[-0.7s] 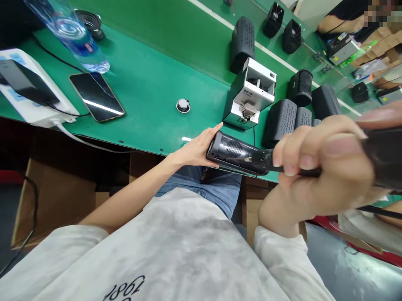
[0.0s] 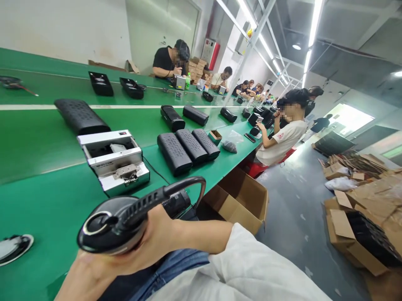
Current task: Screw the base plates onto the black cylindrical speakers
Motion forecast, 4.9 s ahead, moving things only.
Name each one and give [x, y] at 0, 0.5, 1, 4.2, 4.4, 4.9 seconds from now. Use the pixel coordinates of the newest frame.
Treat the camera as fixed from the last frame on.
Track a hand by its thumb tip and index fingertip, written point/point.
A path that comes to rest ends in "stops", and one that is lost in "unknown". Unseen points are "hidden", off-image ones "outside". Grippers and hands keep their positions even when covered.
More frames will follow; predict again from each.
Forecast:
black electric screwdriver: [116, 224] [144, 126] [134, 113] hidden [130, 118] [144, 120]
black cylindrical speaker: [168, 205] [154, 215] stops
right hand: [86, 281]/[103, 259] [107, 122]/[131, 123] [90, 115]/[127, 116] unknown

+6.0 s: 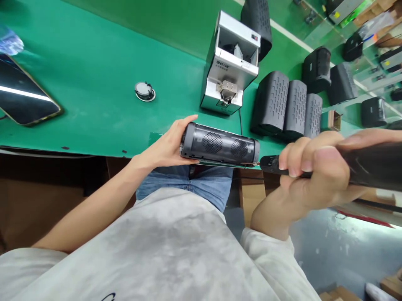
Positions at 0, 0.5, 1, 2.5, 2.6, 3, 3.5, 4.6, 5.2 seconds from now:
black electric screwdriver: [345, 163] [337, 169] hidden hidden outside [397, 191] outside [278, 163] [277, 160]
black cylindrical speaker: [220, 145] [220, 148] [221, 147] [216, 143] [217, 142] [214, 149] [209, 148] outside outside
left hand: [199, 163]/[197, 115] [197, 163]/[197, 118] [197, 161]/[197, 116] [199, 157]/[192, 113] [197, 158]/[192, 115] [191, 157]/[193, 124] [191, 154]/[190, 123] outside outside
right hand: [306, 150]/[345, 146] [299, 154]/[325, 157] unknown

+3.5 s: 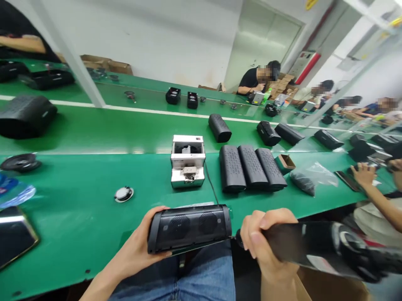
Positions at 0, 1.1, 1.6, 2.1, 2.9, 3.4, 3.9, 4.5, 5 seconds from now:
black electric screwdriver: [308, 246] [262, 222] [262, 218] [263, 219] [267, 220] [248, 189] [210, 129] [206, 133] [176, 144]
black cylindrical speaker: [190, 227] [129, 134] [162, 127] stops
black cylindrical speaker: [232, 169] [232, 169] [232, 169] [234, 171] [199, 190] [200, 217] [192, 218] stops
left hand: [168, 244]/[164, 210] [127, 146]/[92, 139] [159, 132]/[137, 120] [244, 170]/[231, 174] [188, 221]/[186, 184] [172, 241]/[187, 211] [176, 246]/[164, 198] stops
right hand: [252, 230]/[262, 231] [267, 209]/[263, 205] [262, 207]/[258, 204] [264, 204]/[257, 205] [268, 204]/[263, 208] unknown

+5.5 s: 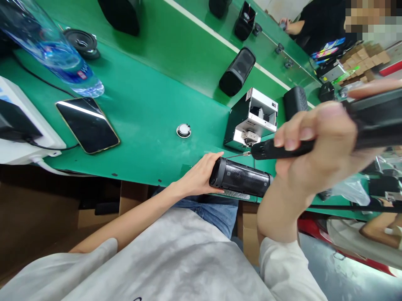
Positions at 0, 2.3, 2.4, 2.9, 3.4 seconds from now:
black electric screwdriver: [339, 130] hidden [353, 148] [326, 153] [376, 154]

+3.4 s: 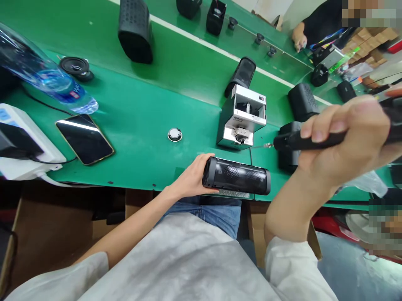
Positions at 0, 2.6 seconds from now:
black electric screwdriver: [349, 132] [331, 142]
right hand: [338, 102]/[381, 84] [314, 134]/[331, 125]

